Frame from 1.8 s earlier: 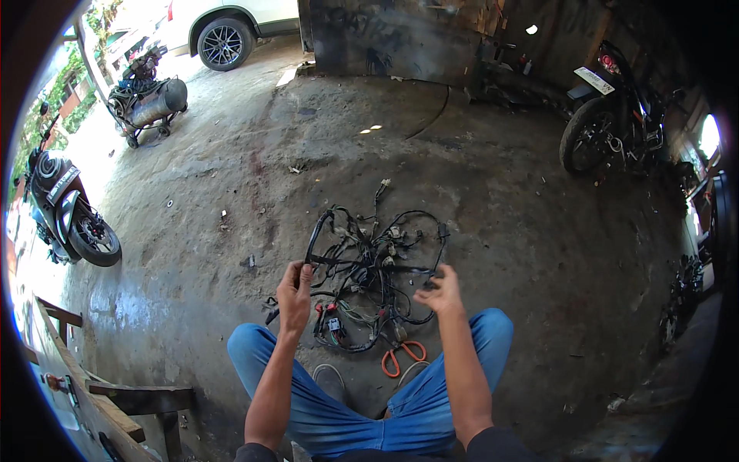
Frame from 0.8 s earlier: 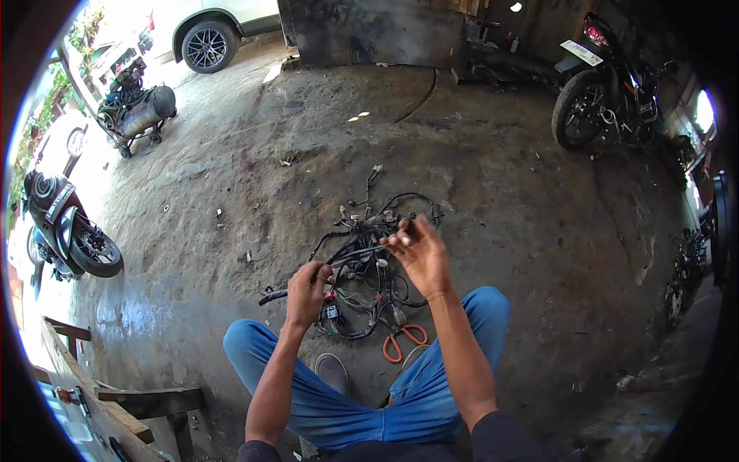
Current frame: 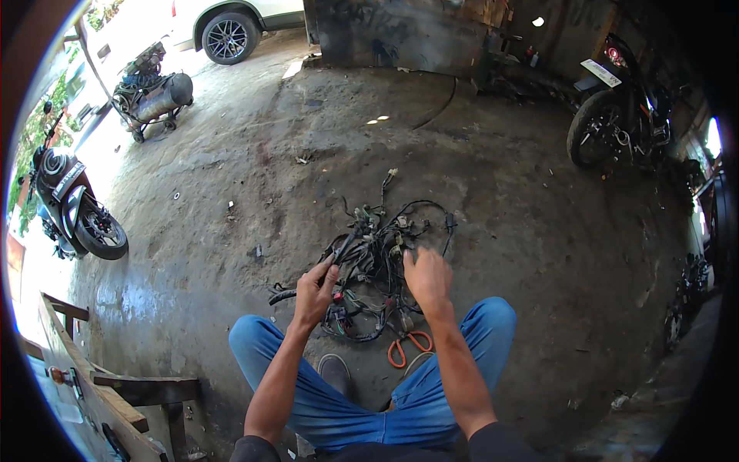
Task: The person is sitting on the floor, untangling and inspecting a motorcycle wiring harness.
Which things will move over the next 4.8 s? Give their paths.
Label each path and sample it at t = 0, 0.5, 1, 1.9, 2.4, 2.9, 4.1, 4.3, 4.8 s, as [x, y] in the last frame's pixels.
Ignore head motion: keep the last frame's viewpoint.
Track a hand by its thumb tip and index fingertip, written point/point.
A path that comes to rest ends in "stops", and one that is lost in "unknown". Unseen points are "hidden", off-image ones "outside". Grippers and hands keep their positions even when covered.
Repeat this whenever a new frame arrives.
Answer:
strip of black electrical tape: [406, 249] [395, 235] [410, 268] [450, 217] [395, 284] [406, 224] [381, 274] [388, 273] [391, 272]
left hand: [336, 268]/[333, 257] [357, 279]/[352, 263] [335, 266]/[337, 262] [352, 283]/[349, 283] [310, 263]/[322, 269] [355, 285]/[357, 275] [367, 292]/[368, 282] [363, 295]/[370, 277] [359, 288]/[350, 275]
right hand: [401, 256]/[413, 260] [412, 223]/[397, 231] [413, 271]/[430, 263] [480, 212]/[464, 211] [414, 282]/[411, 289] [408, 220]/[419, 226] [375, 273]/[396, 262] [381, 277]/[404, 255] [401, 274]/[395, 264]

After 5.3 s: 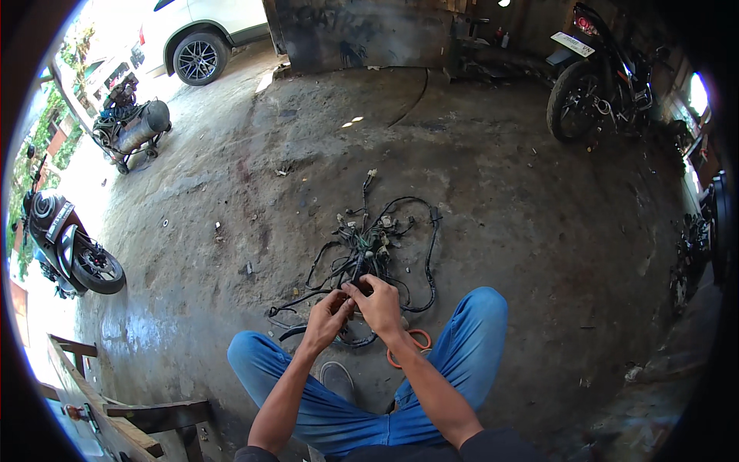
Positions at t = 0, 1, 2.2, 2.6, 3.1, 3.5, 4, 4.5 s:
strip of black electrical tape: hidden hidden hidden hidden hidden [370, 277] [373, 294] [380, 286]
left hand: [351, 300]/[352, 299] [365, 305]/[363, 303] [340, 293]/[343, 288] [349, 296]/[353, 303] [345, 300]/[342, 288] [348, 300]/[338, 270] [329, 286]/[339, 298] [347, 301]/[359, 311]
right hand: [351, 284]/[357, 285] [371, 283]/[362, 279] [360, 295]/[356, 287] [355, 302]/[355, 277] [369, 286]/[368, 263] [370, 278]/[365, 277] [372, 298]/[368, 288] [357, 301]/[352, 293]

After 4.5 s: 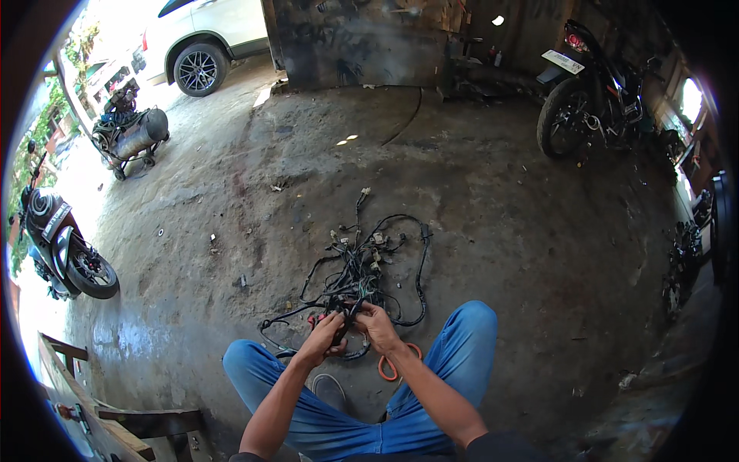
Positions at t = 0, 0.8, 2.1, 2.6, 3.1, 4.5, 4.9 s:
strip of black electrical tape: [372, 300] [384, 286] [362, 308] hidden hidden hidden hidden
left hand: [341, 314]/[352, 324] [352, 316]/[335, 287] [351, 318]/[349, 294] [325, 302]/[338, 303] [349, 310]/[351, 316] [342, 308]/[350, 307] [352, 313]/[360, 314]
right hand: [351, 315]/[346, 306] [375, 287]/[373, 283] [354, 309]/[358, 300] [352, 312]/[356, 314] [362, 313]/[366, 297] [360, 314]/[356, 309] [363, 312]/[369, 306]

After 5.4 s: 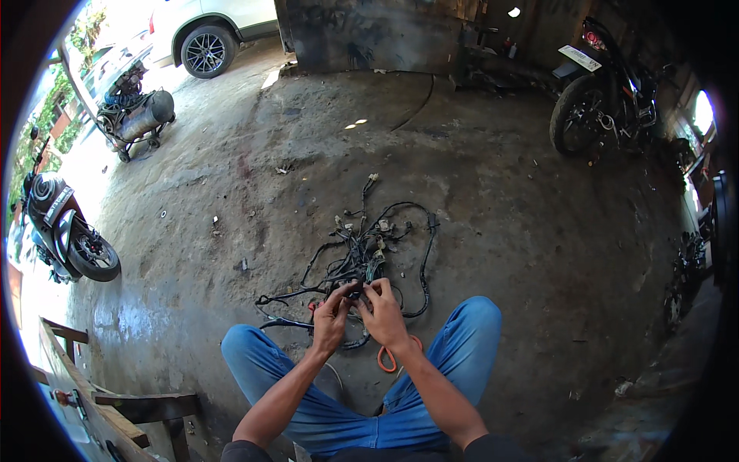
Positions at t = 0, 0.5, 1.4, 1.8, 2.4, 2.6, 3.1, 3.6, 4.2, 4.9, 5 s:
strip of black electrical tape: hidden hidden [379, 290] [382, 287] [388, 283] [391, 277] hidden hidden hidden [394, 280] [373, 293]
left hand: [347, 301]/[348, 283] [334, 291]/[341, 287] [346, 297]/[346, 295] [344, 297]/[351, 286] [364, 305]/[366, 310] [357, 296]/[363, 308] [339, 292]/[351, 308] [351, 298]/[359, 310] [354, 305]/[359, 304] [336, 289]/[345, 288] [331, 290]/[345, 295]
right hand: [360, 299]/[364, 285] [366, 297]/[358, 298] [379, 303]/[381, 289] [362, 301]/[366, 291] [379, 285]/[380, 284] [390, 282]/[389, 280] [355, 299]/[354, 293] [364, 306]/[361, 296] [370, 296]/[378, 282] [393, 284]/[387, 292] [373, 294]/[373, 301]

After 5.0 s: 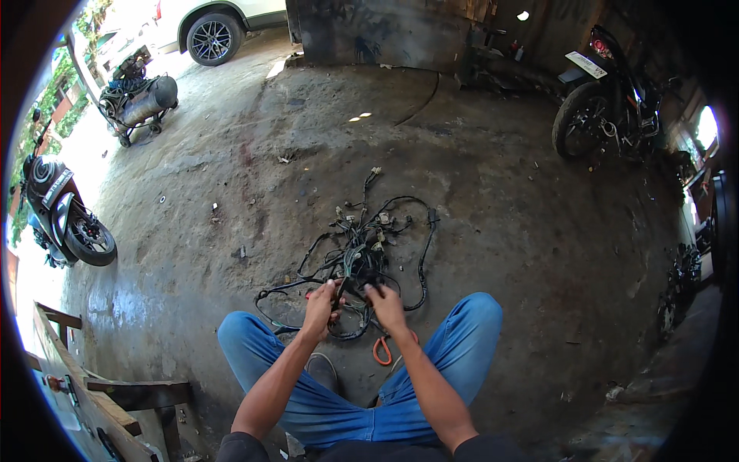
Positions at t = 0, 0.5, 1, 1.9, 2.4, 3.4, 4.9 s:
strip of black electrical tape: [373, 284] [378, 280] [392, 282] [384, 284] [380, 286] [384, 274] hidden
left hand: [332, 279]/[345, 285] [343, 283]/[347, 288] [359, 298]/[354, 270] [350, 283]/[352, 295] [344, 282]/[353, 296] [358, 291]/[360, 280] [352, 292]/[356, 286]
right hand: [373, 286]/[373, 293] [370, 291]/[371, 280] [378, 283]/[377, 281] [359, 286]/[359, 286] [374, 284]/[379, 285] [388, 271]/[383, 271] [366, 295]/[365, 290]

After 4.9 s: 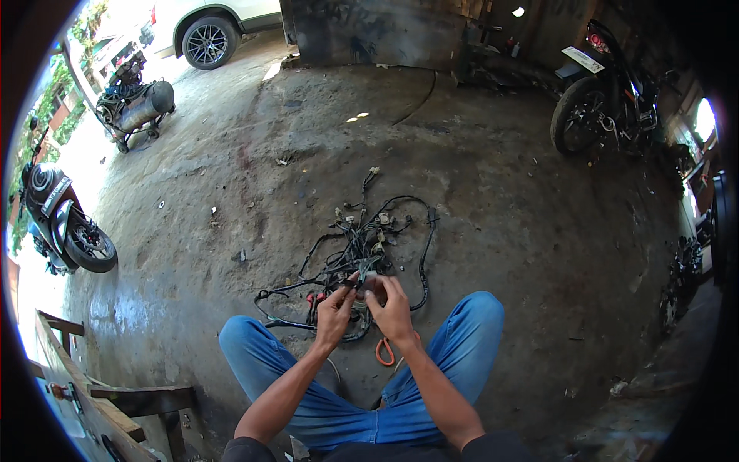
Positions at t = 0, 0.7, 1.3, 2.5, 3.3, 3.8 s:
strip of black electrical tape: hidden [431, 267] hidden [489, 248] stops
left hand: [351, 294]/[355, 288] [351, 290]/[349, 282] [352, 287]/[357, 295] [349, 288]/[346, 276] [331, 267]/[337, 273] [348, 258]/[357, 264]
right hand: [365, 297]/[363, 291] [443, 263]/[439, 260] [376, 260]/[380, 241] [353, 290]/[357, 273] [350, 293]/[347, 280] [351, 277]/[341, 272]

